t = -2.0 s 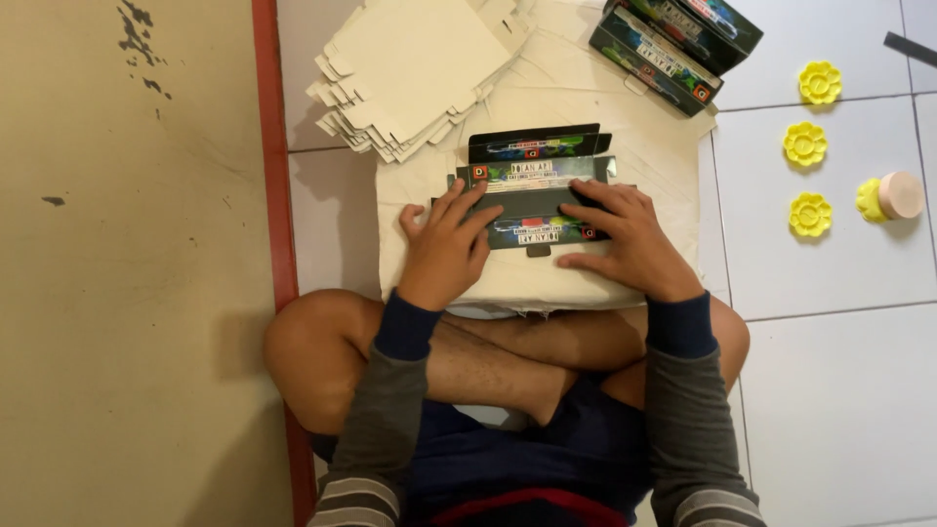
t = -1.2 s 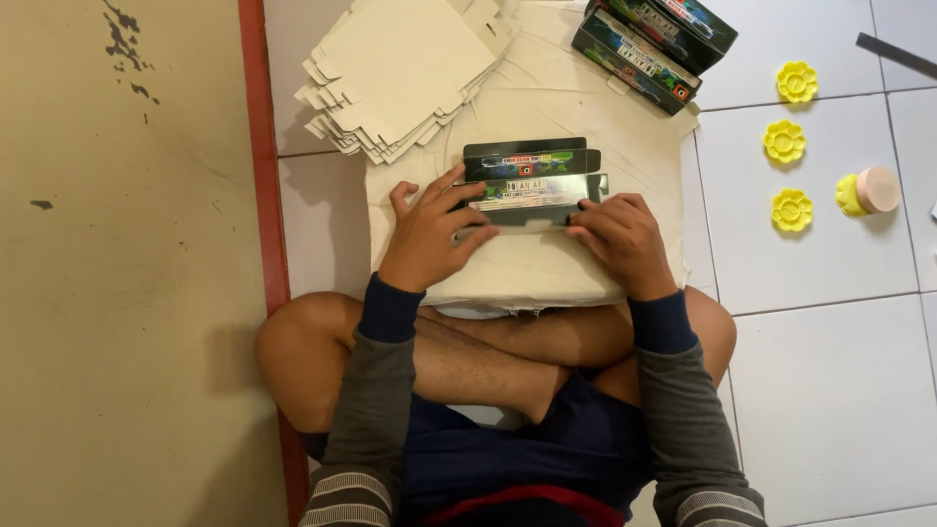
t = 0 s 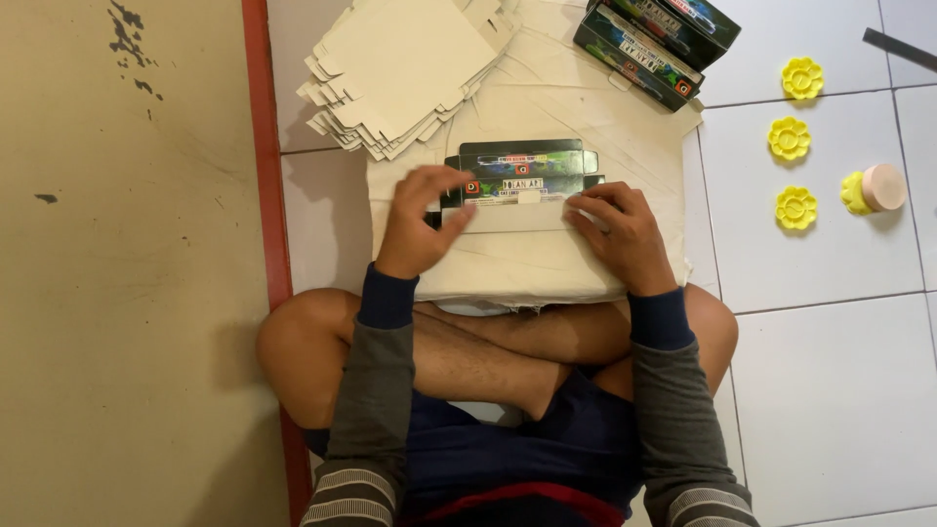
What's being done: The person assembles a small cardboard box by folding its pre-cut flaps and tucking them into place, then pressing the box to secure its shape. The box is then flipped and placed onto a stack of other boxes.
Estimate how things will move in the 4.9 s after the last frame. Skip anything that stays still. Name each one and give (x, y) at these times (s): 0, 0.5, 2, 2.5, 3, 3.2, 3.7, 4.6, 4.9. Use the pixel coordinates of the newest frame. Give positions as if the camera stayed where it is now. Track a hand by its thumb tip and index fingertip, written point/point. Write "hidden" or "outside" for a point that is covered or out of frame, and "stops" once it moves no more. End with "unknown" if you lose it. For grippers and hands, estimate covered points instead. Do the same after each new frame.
left hand: (477, 211)/(475, 176) (514, 235)/(517, 231) (527, 245)/(526, 227) (528, 243)/(525, 225) (533, 243)/(522, 227) (532, 243)/(519, 229) (528, 242)/(523, 227) (529, 255)/(527, 228) (528, 252)/(526, 230)
right hand: (570, 213)/(567, 199) (566, 211)/(563, 208) (537, 244)/(535, 229) (536, 242)/(535, 227) (539, 241)/(543, 226) (539, 240)/(543, 229) (535, 245)/(536, 230) (534, 255)/(531, 230) (533, 255)/(528, 228)

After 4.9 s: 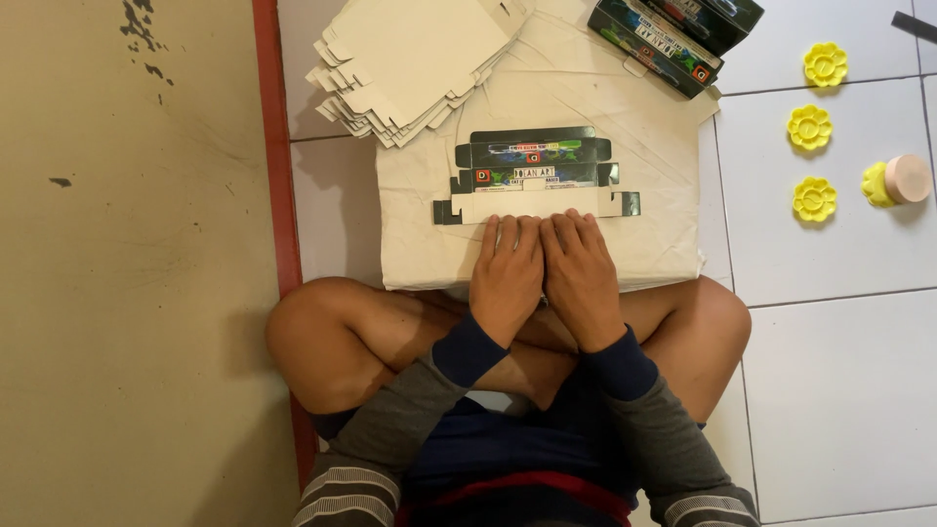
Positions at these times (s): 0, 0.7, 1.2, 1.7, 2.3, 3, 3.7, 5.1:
dark green printed cardboard box blank: (536, 183) (535, 185) (515, 181) (531, 195) (546, 185) (551, 187) (549, 189) (543, 210)
left hand: (536, 244)/(535, 222) (506, 246)/(502, 221) (501, 233)/(470, 218) (489, 215)/(483, 220) (502, 143)/(496, 96) (490, 136)/(501, 131) (509, 127)/(506, 123) (543, 182)/(531, 143)
right hand: (541, 247)/(537, 220) (571, 235)/(565, 218) (533, 265)/(529, 246) (558, 210)/(619, 160) (569, 132)/(587, 93) (572, 130)/(585, 101) (569, 131)/(581, 106) (551, 147)/(535, 141)

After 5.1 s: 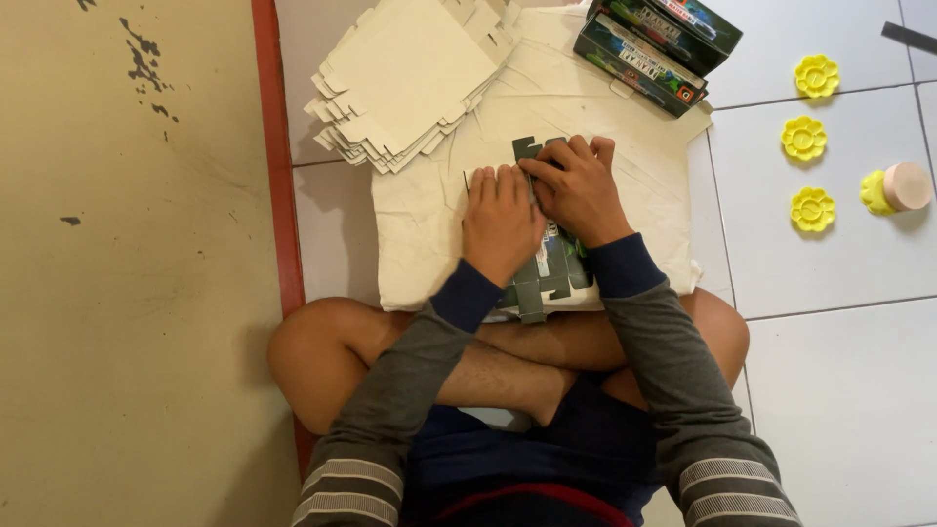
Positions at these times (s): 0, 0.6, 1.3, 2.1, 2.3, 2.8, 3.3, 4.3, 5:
left hand: (535, 204)/(521, 169) (540, 210)/(523, 167) (512, 183)/(513, 139) (520, 186)/(523, 162) (522, 185)/(525, 161) (521, 188)/(524, 162) (532, 183)/(534, 160) stops
right hand: (539, 172)/(523, 167) (547, 169)/(528, 156) (541, 176)/(537, 164) (538, 163)/(537, 165) (550, 159)/(547, 162) (539, 166)/(539, 171) (571, 161)/(563, 142) (558, 161)/(558, 165) (559, 174)/(548, 168)

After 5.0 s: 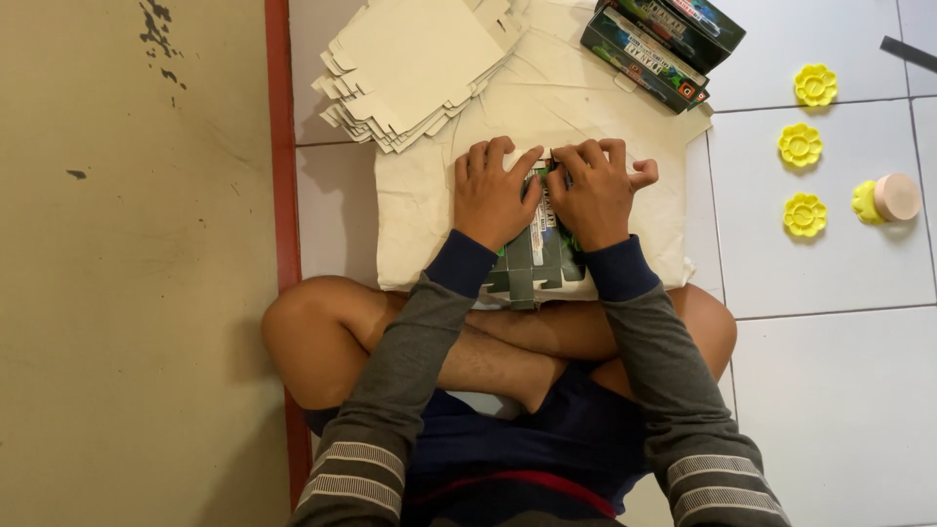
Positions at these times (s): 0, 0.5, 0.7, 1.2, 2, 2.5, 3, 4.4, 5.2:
dark green printed cardboard box blank: (534, 218) (535, 218) (531, 215) (536, 233) (552, 201) (549, 204) (546, 202) stops
left hand: (535, 175)/(537, 152) (536, 175)/(538, 150) (528, 172)/(521, 147) (513, 206)/(497, 190) (526, 182)/(494, 175) (524, 183)/(511, 171) (530, 187)/(509, 167) (529, 185)/(511, 144) (532, 193)/(509, 157)
right hand: (564, 163)/(553, 157) (576, 159)/(567, 144) (606, 150)/(606, 134) (543, 191)/(553, 159) (537, 177)/(545, 147) (537, 181)/(541, 142) (534, 179)/(538, 140) (556, 166)/(553, 143) (543, 175)/(546, 167)

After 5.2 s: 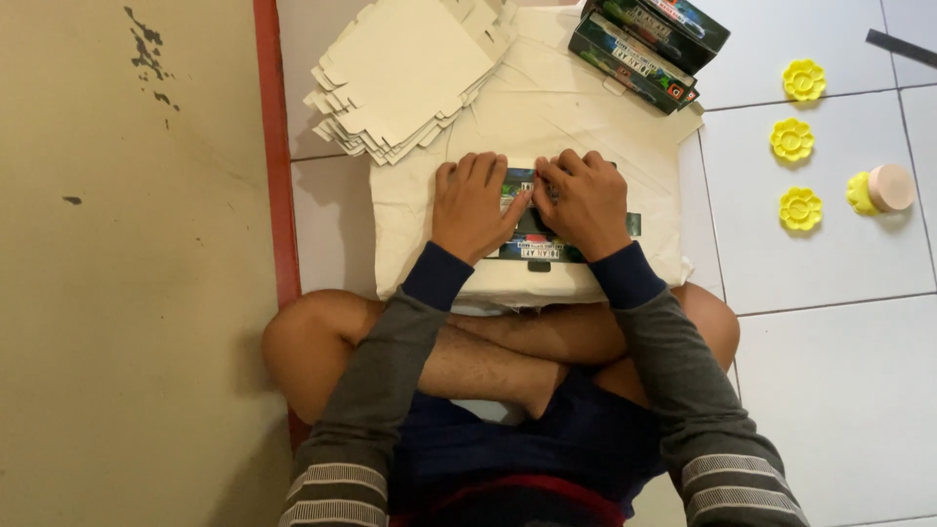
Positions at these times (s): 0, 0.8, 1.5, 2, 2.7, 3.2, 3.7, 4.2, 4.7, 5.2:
dark green printed cardboard box blank: (539, 206) (542, 203) (541, 189) (537, 190) (537, 189) (552, 186) (558, 198) (549, 201) stops
left hand: (528, 193)/(505, 158) (535, 182)/(522, 149) (526, 182)/(514, 141) (525, 174)/(511, 140) (527, 171)/(521, 142) (539, 176)/(537, 145) (547, 195)/(526, 187) (508, 157)/(497, 135) (510, 161)/(505, 161) (501, 168)/(510, 148)
right hand: (538, 175)/(541, 166) (536, 174)/(539, 153) (534, 163)/(535, 141) (526, 167)/(528, 142) (536, 176)/(528, 145) (566, 159)/(560, 135) (567, 162)/(562, 135) (526, 184)/(525, 161) (529, 155)/(522, 145) (529, 161)/(523, 149)

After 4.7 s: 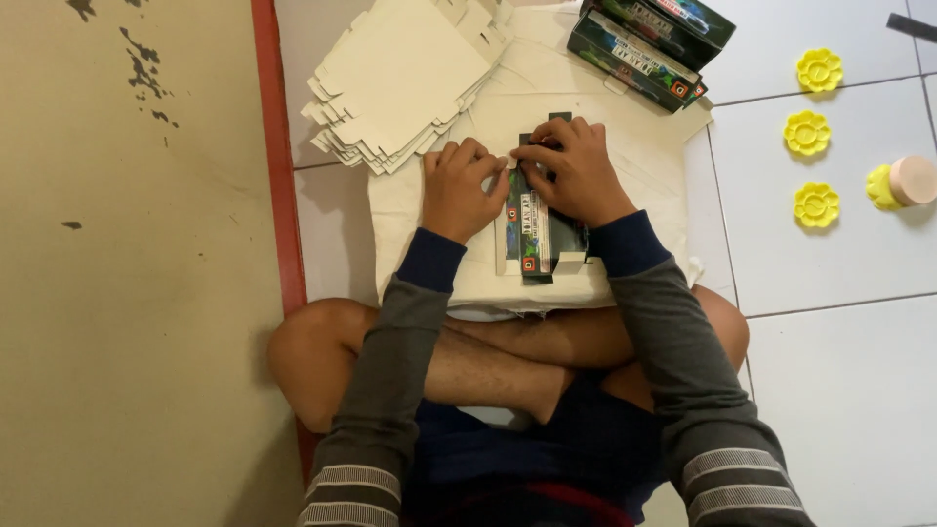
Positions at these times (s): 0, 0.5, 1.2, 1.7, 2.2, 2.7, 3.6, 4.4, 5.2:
left hand: (506, 170)/(501, 170) (498, 177)/(505, 158) (508, 172)/(511, 147) (510, 162)/(511, 166) (512, 176)/(520, 161) (514, 173)/(517, 155) (505, 156)/(511, 148) (526, 171)/(525, 164) (512, 176)/(525, 162)
right hand: (525, 164)/(517, 154) (525, 169)/(519, 157) (539, 171)/(539, 138) (532, 172)/(534, 170) (533, 163)/(535, 160) (530, 162)/(532, 164) (563, 152)/(561, 140) (548, 169)/(542, 160) (552, 165)/(551, 164)

